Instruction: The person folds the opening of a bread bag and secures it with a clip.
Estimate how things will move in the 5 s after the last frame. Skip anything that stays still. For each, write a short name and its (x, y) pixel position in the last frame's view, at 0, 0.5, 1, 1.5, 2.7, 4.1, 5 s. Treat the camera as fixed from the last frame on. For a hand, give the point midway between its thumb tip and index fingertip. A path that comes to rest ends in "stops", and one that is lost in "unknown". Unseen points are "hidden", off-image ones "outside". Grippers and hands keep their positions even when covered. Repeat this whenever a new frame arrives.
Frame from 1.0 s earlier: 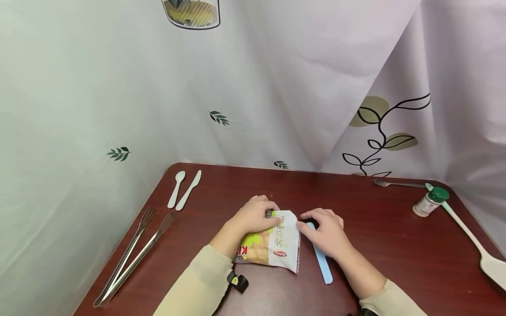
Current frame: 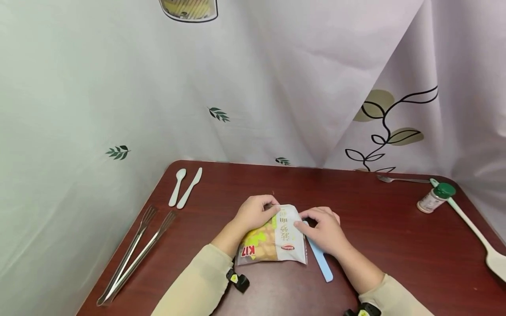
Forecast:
light blue bag clip: (319, 255) (319, 255) (319, 255) (319, 255) (319, 255) (320, 253) (323, 224)
right hand: (295, 223) (297, 216) (297, 219) (296, 220) (294, 226) (324, 248) (322, 218)

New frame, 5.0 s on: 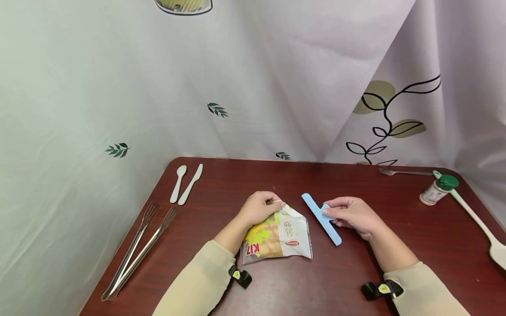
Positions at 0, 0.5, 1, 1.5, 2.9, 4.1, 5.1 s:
left hand: (280, 208) (281, 208) (280, 208) (280, 208) (281, 206) (285, 207) (290, 212)
right hand: (322, 213) (322, 211) (320, 216) (320, 217) (316, 211) (302, 219) (304, 222)

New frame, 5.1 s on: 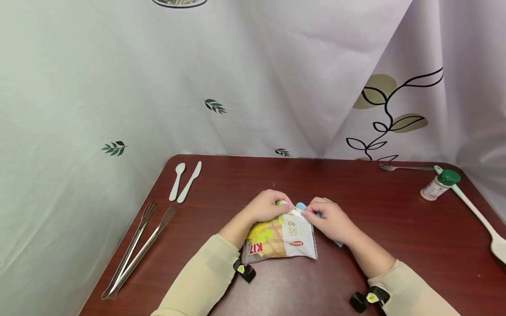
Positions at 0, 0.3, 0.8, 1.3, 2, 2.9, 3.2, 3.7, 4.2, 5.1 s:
light blue bag clip: (319, 218) (319, 218) (318, 219) (320, 218) (326, 228) (325, 221) (326, 226) stops
left hand: (290, 210) (289, 209) (288, 207) (288, 207) (288, 207) (288, 207) (288, 207) (290, 211) (277, 204) (275, 204)
right hand: (303, 220) (304, 220) (310, 202) (319, 207) (323, 222) (328, 218) (326, 221) (323, 225) stops

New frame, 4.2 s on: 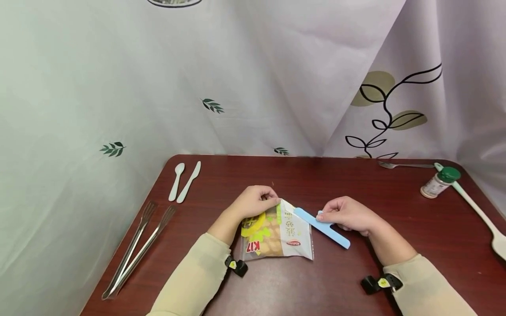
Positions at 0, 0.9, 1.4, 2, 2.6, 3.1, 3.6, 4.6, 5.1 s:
yellow and white bread bag: (277, 232) (276, 232) (276, 232) (279, 233) (285, 236) (287, 239) (286, 238) (291, 239) (291, 240)
left hand: (276, 203) (274, 203) (276, 202) (280, 204) (284, 207) (286, 208) (280, 212) (287, 213) (287, 212)

